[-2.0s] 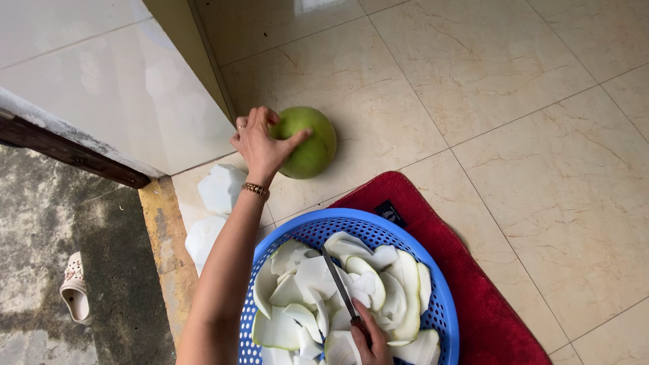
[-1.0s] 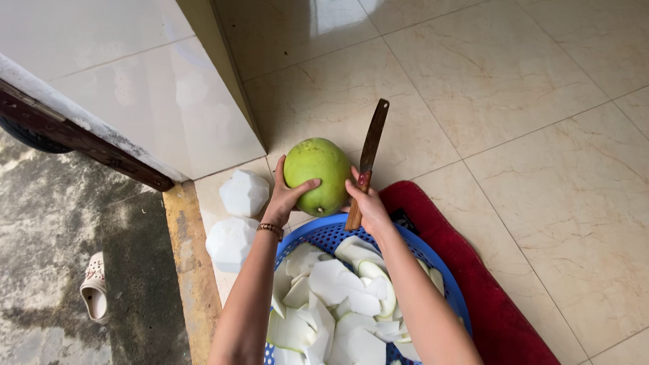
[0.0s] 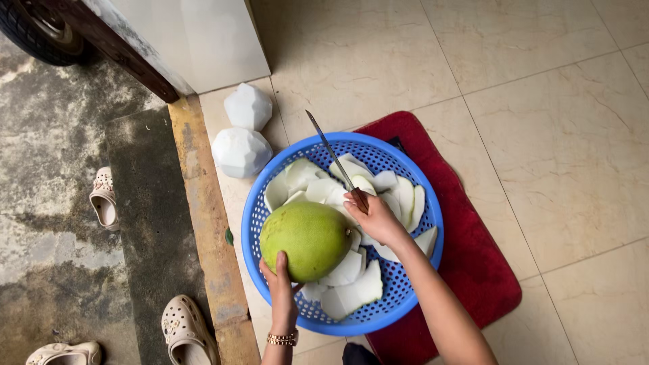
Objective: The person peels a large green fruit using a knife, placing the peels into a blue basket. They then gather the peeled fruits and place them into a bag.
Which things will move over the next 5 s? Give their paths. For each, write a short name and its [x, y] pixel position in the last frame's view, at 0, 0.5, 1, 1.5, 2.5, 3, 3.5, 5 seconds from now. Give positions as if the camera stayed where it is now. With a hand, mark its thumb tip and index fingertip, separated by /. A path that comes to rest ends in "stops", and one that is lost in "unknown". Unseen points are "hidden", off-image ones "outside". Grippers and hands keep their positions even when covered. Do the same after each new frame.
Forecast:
large green pomelo: [305, 241] [316, 222] [305, 217] [292, 227] [288, 262] [294, 254] [286, 252] [311, 247]
knife with wooden handle: [341, 170] [359, 248] [339, 233] [326, 231] [321, 228] [332, 262] [315, 234] [347, 251]
left hand: [280, 256]/[265, 253] [322, 233]/[278, 198] [310, 222]/[267, 201] [291, 229]/[250, 223] [251, 276]/[266, 260] [284, 255]/[256, 247] [268, 259]/[248, 254] [336, 277]/[289, 223]
right hand: [345, 202]/[344, 197] [363, 287]/[372, 275] [348, 268]/[358, 264] [336, 251]/[338, 249] [331, 266]/[336, 261] [360, 303]/[367, 297] [332, 265]/[337, 252] [353, 277]/[363, 261]

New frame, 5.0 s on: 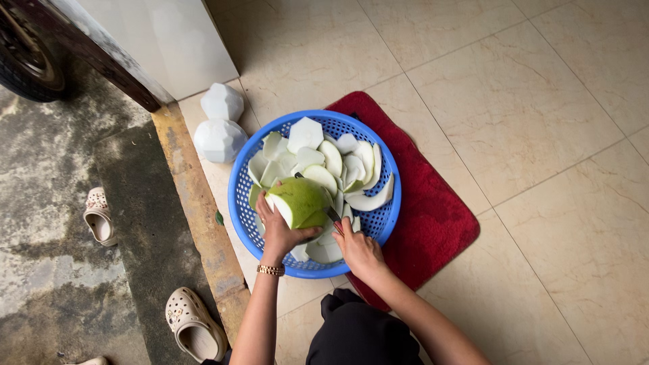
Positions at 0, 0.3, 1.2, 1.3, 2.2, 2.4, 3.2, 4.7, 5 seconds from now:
large green pomelo: [296, 204] [298, 198] [297, 215] [300, 214] [297, 190] [295, 193] [293, 197] [285, 219] [280, 214]
knife with wooden handle: [331, 212] [331, 200] [342, 213] [343, 207] [322, 208] [318, 204] [330, 194] [324, 174] [317, 183]
left hand: [318, 231]/[276, 182] [314, 226]/[274, 182] [304, 246]/[264, 198] [306, 246]/[266, 196] [317, 216]/[260, 187] [316, 214]/[263, 186] [309, 214]/[257, 185] [293, 252]/[251, 206] [286, 249]/[245, 203]
right hand: [335, 234]/[345, 220] [330, 207]/[340, 203] [349, 213]/[354, 230] [353, 215]/[360, 229] [346, 234]/[355, 218] [342, 219]/[348, 207] [340, 208]/[349, 200] [328, 200]/[332, 202] [315, 201]/[312, 198]

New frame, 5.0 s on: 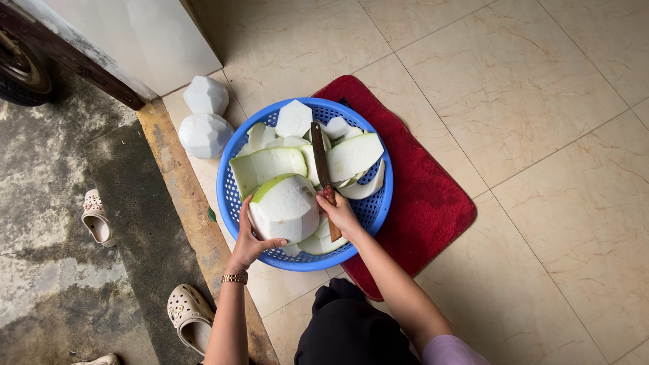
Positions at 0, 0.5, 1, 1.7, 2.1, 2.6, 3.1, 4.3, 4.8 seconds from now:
large green pomelo: [284, 209] [322, 193] [321, 198] [320, 201] [315, 191] [312, 189] [319, 186] [321, 164] [328, 162]
knife with wooden handle: [324, 180] [362, 193] [350, 212] [354, 193] [350, 180] [333, 174] [336, 155] [346, 182] [364, 186]
left hand: [287, 244]/[251, 195] [337, 213]/[293, 165] [339, 209]/[294, 171] [334, 207]/[290, 175] [326, 201]/[283, 173] [327, 196]/[278, 180] [337, 209]/[291, 182] [344, 182]/[308, 136] [343, 180]/[310, 138]
right hand: [321, 198]/[318, 195] [359, 213]/[369, 202] [386, 243]/[380, 217] [360, 205]/[365, 195] [360, 198]/[365, 190] [340, 182]/[342, 175] [347, 178]/[350, 179] [374, 214]/[374, 203] [371, 206]/[378, 196]

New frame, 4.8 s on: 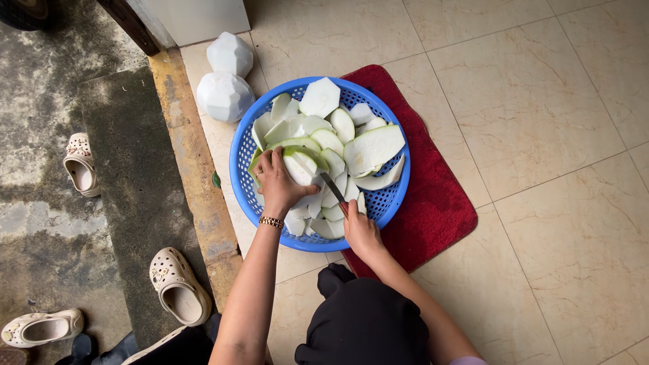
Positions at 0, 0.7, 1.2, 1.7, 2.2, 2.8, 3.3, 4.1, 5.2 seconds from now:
large green pomelo: [298, 172] [292, 182] [291, 185] [301, 172] [300, 172] [296, 178] [296, 184] [292, 181] [294, 162]
knife with wooden handle: [336, 193] [322, 179] [326, 164] [317, 182] [309, 181] [311, 167] [330, 181] [325, 151] [313, 146]
left hand: [314, 190]/[278, 147] [307, 199]/[267, 167] [304, 212]/[265, 173] [323, 183]/[262, 163] [320, 181]/[263, 163] [317, 185]/[263, 168] [312, 193]/[262, 170] [308, 208]/[262, 183] [303, 194]/[262, 159]
right hand: [344, 213]/[350, 202] [328, 198]/[330, 188] [340, 181]/[346, 180] [337, 208]/[345, 188] [328, 198]/[338, 181] [322, 179]/[329, 172] [334, 182]/[335, 193] [337, 153]/[342, 164] [330, 173]/[333, 160]

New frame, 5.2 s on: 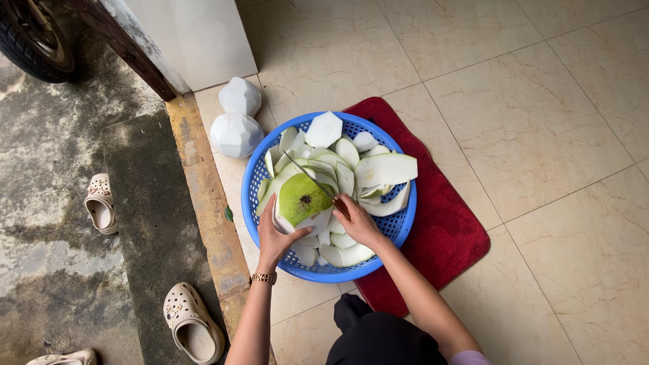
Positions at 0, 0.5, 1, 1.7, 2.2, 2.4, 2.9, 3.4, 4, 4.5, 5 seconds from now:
large green pomelo: [303, 205] [306, 216] [306, 209] [297, 204] [297, 209] [291, 206] [295, 225] [303, 217] [300, 214] [296, 226] [290, 215]
knife with wooden handle: [322, 189] [348, 196] [325, 216] [313, 195] [326, 206] [319, 200] [321, 205] [330, 227] [331, 205] [323, 196] [327, 213]
left hand: [311, 237]/[273, 201] [313, 243]/[281, 202] [318, 225]/[281, 187] [312, 213]/[276, 181] [304, 203]/[267, 187] [298, 202]/[260, 189] [301, 226]/[267, 215] [307, 217]/[271, 199] [302, 210]/[270, 198] [296, 223]/[264, 213] [278, 221]/[265, 211]
right hand: [338, 216]/[341, 203] [338, 216]/[335, 205] [345, 249]/[351, 230] [332, 227]/[335, 211] [341, 227]/[343, 211] [337, 216]/[336, 202] [345, 226]/[346, 223] [359, 252]/[360, 239] [348, 219]/[350, 215] [329, 208]/[330, 205] [349, 238]/[356, 231]

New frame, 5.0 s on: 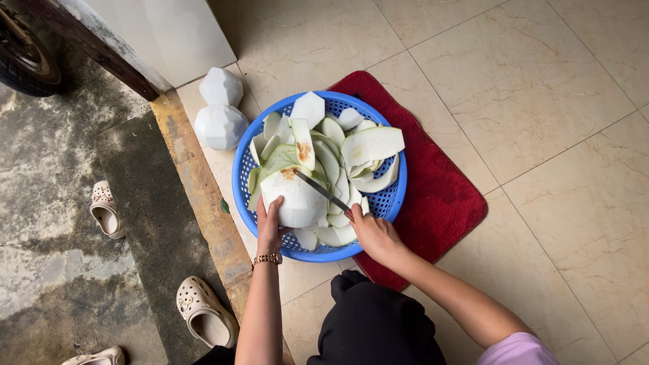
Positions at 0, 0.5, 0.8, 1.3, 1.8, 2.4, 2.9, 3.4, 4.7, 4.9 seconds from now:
large green pomelo: [294, 198] [293, 206] [294, 224] [290, 208] [296, 208] [305, 189] [308, 188] [304, 184] [300, 196] [306, 201]
knife with wooden handle: [331, 198] [323, 194] [331, 215] [330, 194] [324, 178] [341, 175] [334, 201] [332, 196] [331, 177] [334, 181]
left hand: [281, 203]/[271, 193] [282, 205]/[270, 194] [280, 222]/[271, 211] [273, 221]/[266, 208] [286, 221]/[268, 202] [311, 213]/[292, 178] [326, 203]/[284, 174] [323, 197]/[282, 172] [314, 213]/[278, 188] [315, 224]/[279, 194]
right hand: [352, 224]/[359, 218] [331, 200]/[334, 190] [341, 226]/[340, 213] [339, 208]/[339, 201] [333, 200]/[337, 196] [341, 205]/[343, 204] [365, 226]/[370, 211] [370, 210]/[371, 204] [332, 203]/[336, 190] [343, 210]/[340, 191]

